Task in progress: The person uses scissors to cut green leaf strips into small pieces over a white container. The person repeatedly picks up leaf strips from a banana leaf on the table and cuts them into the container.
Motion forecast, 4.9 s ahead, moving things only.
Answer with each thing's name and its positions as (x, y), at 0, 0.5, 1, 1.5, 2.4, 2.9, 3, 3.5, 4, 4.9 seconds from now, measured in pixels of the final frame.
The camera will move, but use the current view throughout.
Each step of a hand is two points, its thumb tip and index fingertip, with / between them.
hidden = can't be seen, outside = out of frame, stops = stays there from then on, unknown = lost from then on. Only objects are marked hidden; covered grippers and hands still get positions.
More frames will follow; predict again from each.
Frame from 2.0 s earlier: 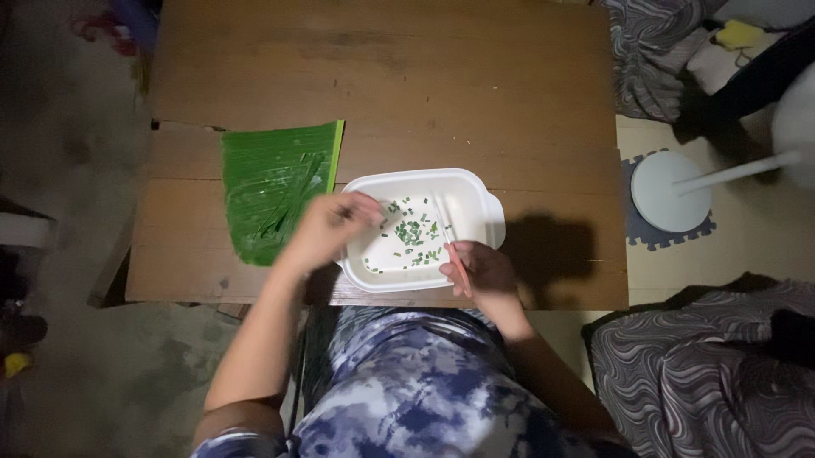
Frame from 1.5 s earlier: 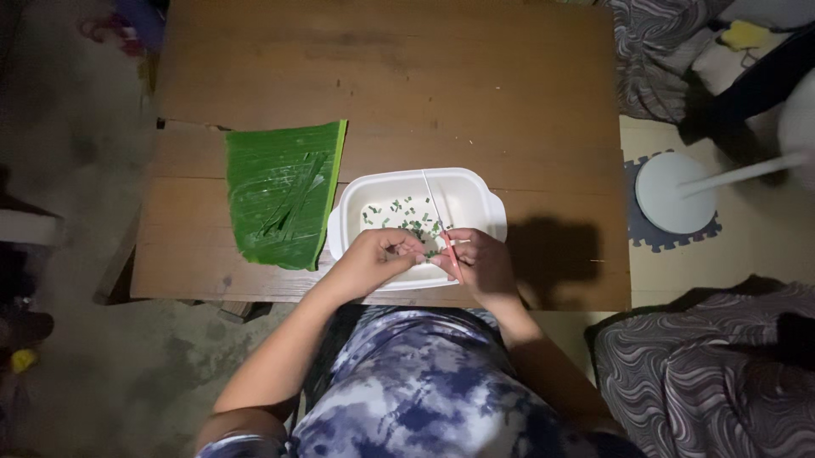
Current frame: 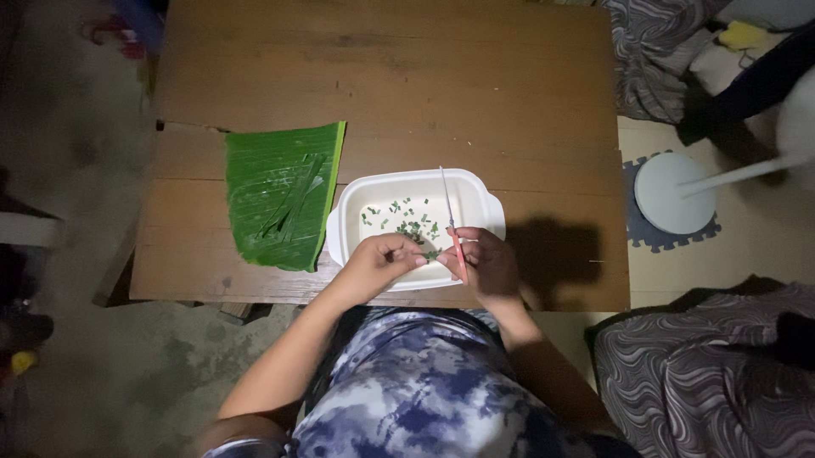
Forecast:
red-handled scissors: (453, 229) (460, 227) (454, 239) (444, 254) stops
bunch of green leaf strips: (430, 256) (429, 253) (407, 220) (405, 218) (413, 220) stops
left hand: (423, 263)/(424, 259) (416, 255)/(416, 256) (389, 229)/(393, 227) (391, 227)/(393, 226) (397, 230)/(402, 228) stops
right hand: (440, 259)/(449, 236) (444, 254)/(455, 228) (446, 265)/(447, 246) (444, 280)/(435, 262) stops

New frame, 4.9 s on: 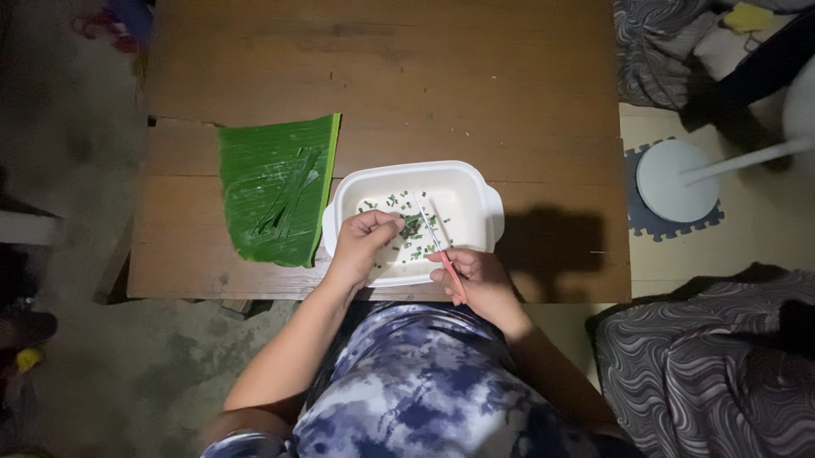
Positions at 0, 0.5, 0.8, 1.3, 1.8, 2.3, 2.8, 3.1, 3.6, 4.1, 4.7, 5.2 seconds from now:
right hand: (439, 274)/(429, 258) (430, 280)/(425, 265) (429, 279)/(424, 264) (429, 280)/(426, 268) (430, 280)/(430, 268) (431, 279)/(430, 267) (427, 282)/(425, 268) (431, 278)/(427, 265) (427, 281)/(425, 268) (427, 285)/(425, 273) stops

